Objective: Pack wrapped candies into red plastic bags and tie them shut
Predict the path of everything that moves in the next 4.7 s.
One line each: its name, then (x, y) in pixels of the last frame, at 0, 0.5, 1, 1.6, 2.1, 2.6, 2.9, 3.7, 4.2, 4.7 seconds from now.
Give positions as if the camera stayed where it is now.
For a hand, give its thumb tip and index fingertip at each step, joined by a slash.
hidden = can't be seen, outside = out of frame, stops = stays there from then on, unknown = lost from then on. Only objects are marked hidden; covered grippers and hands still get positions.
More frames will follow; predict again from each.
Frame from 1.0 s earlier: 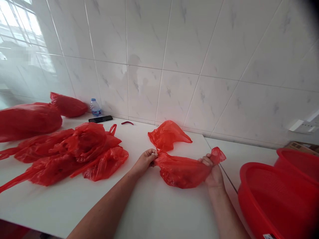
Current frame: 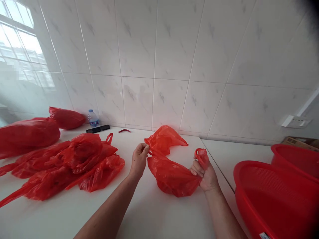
red plastic bag with candies: (173, 177) (180, 174) (181, 187) (174, 188) (173, 190) (178, 189) (180, 180) (173, 181) (99, 140) (99, 149)
left hand: (149, 146)/(149, 150) (168, 132)/(165, 137) (186, 146)/(189, 150) (168, 164)/(169, 168) (166, 166)/(168, 170) (170, 172)/(172, 173) (169, 168)/(169, 172) (175, 187)/(178, 167) (111, 144)/(109, 133) (126, 147)/(123, 138)
right hand: (201, 155)/(197, 160) (203, 157)/(193, 154) (182, 160)/(179, 154) (183, 160)/(174, 164) (174, 171)/(175, 163) (183, 163)/(180, 163) (196, 162)/(197, 159) (172, 169)/(172, 175) (173, 167)/(172, 169) (171, 165)/(170, 169)

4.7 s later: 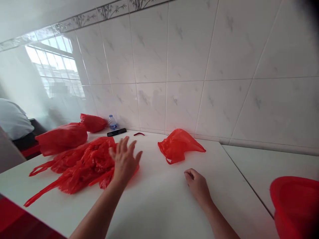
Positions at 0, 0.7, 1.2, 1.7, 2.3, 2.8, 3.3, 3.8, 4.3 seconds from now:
thin red plastic bag: (179, 145) (193, 157) (188, 171) (180, 189) (187, 181) (190, 184) (189, 185) (190, 184) (183, 175)
left hand: (140, 151)/(137, 142) (172, 166)/(169, 164) (152, 154)/(151, 152) (177, 177)/(187, 169) (171, 176)/(181, 169) (177, 205)/(187, 187) (176, 197)/(174, 194) (170, 173)/(176, 169) (165, 165)/(165, 160)
right hand: (186, 173)/(185, 177) (200, 168)/(194, 160) (202, 176)/(194, 182) (190, 175)/(188, 182) (202, 171)/(204, 167) (203, 170)/(203, 176) (190, 176)/(191, 170) (190, 177)/(187, 170) (187, 173)/(182, 167)

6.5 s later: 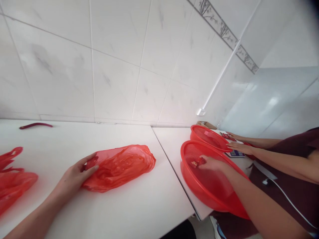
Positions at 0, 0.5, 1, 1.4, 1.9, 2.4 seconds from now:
thin red plastic bag: (120, 167) (122, 168) (124, 168) (119, 174) (121, 168) (122, 168)
handful of red wrapped candies: hidden hidden (158, 142) (109, 164) stops
small red and white wrapped candy: hidden hidden (157, 159) (152, 157) (147, 156) (152, 134)

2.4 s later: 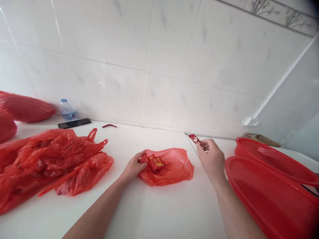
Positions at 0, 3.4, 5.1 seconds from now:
thin red plastic bag: (165, 167) (164, 168) (176, 156)
small red and white wrapped candy: (196, 141) (172, 168) hidden
left hand: (148, 163)/(146, 150) (146, 164)/(141, 150) (147, 128)/(147, 123)
right hand: (196, 145)/(199, 145) (246, 165)/(245, 168) (205, 130)/(204, 132)

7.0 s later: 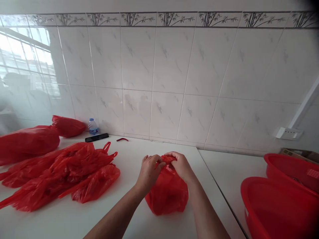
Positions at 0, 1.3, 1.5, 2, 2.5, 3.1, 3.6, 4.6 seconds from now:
thin red plastic bag: (167, 189) (149, 190) (110, 156) (56, 162) (62, 156) (62, 156) (62, 156) hidden
red plastic colander basket: (282, 210) (282, 210) (282, 210) (282, 210) (282, 210) (282, 210) (282, 210) (290, 235)
left hand: (162, 163)/(162, 166) (140, 187)/(145, 184) (97, 165)/(103, 157) (77, 163)/(68, 166) (100, 185)/(104, 166) (127, 182)/(132, 162) (159, 178)/(157, 167) (156, 177)/(155, 169)
right hand: (171, 162)/(165, 156) (174, 168)/(174, 166) (173, 168)/(174, 166) (173, 167)/(174, 166) (173, 167)/(174, 166) (173, 166)/(173, 165) (174, 166)/(172, 166) outside

